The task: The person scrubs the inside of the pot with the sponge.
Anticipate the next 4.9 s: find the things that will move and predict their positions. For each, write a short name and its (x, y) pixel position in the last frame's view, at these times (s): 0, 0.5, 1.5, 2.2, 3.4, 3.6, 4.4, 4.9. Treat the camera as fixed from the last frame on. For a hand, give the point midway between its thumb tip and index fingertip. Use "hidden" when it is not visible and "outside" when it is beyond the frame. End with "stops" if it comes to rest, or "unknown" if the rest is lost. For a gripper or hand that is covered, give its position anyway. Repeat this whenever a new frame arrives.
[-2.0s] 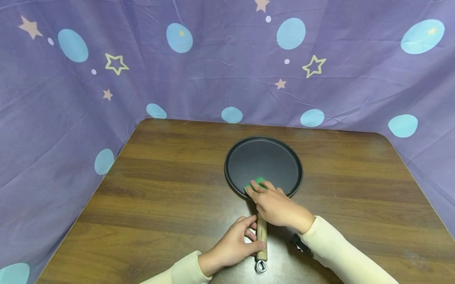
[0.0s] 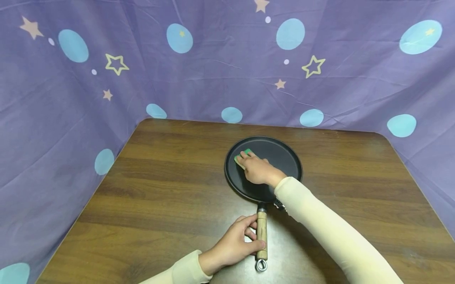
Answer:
green and yellow sponge: (244, 159) (248, 154) (271, 151) (280, 159) (284, 177) (282, 181) (268, 185) (255, 181)
right hand: (236, 163) (240, 157) (263, 153) (273, 163) (275, 184) (273, 188) (258, 193) (245, 189)

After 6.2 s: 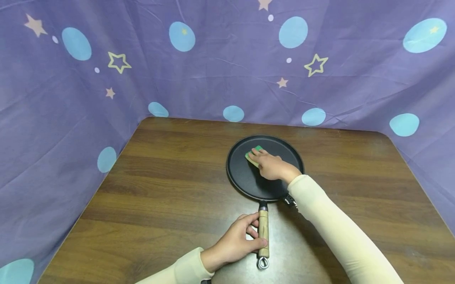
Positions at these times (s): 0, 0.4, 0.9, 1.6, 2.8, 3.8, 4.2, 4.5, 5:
green and yellow sponge: (255, 155) (264, 154) (273, 157) (281, 166) (259, 175) (253, 159) (262, 157) (269, 159) (275, 165)
right hand: (248, 160) (256, 158) (266, 161) (273, 172) (250, 183) (246, 165) (255, 162) (261, 163) (268, 170)

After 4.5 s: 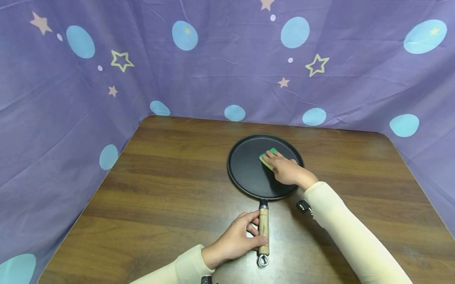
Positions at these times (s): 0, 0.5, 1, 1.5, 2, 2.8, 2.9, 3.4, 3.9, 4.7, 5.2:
green and yellow sponge: (269, 158) (276, 164) (276, 170) (269, 172) (260, 167) (257, 162) (256, 161) (253, 157) (250, 152) (256, 144) (267, 144)
right hand: (262, 162) (269, 169) (268, 176) (261, 178) (252, 174) (249, 168) (249, 168) (245, 164) (242, 157) (248, 149) (258, 148)

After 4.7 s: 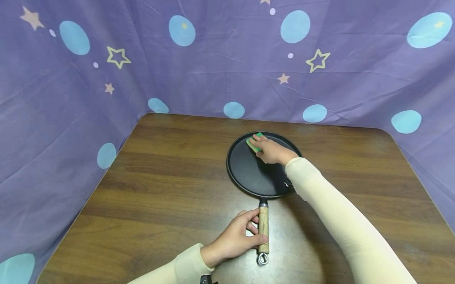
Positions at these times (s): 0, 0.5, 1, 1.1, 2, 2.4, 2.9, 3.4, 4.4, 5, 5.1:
green and yellow sponge: (256, 142) (267, 142) (277, 145) (278, 147) (282, 160) (281, 167) (270, 172) (255, 176) (240, 168) (238, 157) (239, 154)
right hand: (247, 147) (258, 146) (267, 149) (269, 150) (274, 164) (272, 172) (263, 179) (249, 183) (231, 175) (229, 162) (228, 160)

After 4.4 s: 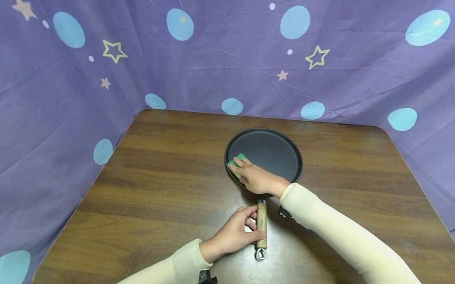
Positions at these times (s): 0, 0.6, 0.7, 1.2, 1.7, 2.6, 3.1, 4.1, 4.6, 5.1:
green and yellow sponge: (238, 165) (237, 154) (238, 151) (246, 140) (260, 138) (278, 147) (278, 155) (261, 166) (249, 165) (241, 165)
right hand: (230, 172) (227, 159) (227, 156) (236, 143) (250, 141) (269, 150) (268, 160) (249, 173) (238, 173) (231, 172)

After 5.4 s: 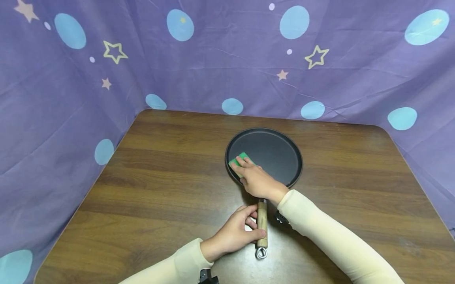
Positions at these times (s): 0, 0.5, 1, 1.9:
green and yellow sponge: (240, 163) (241, 163) (264, 150) (320, 154)
right hand: (231, 171) (234, 169) (257, 155) (309, 155)

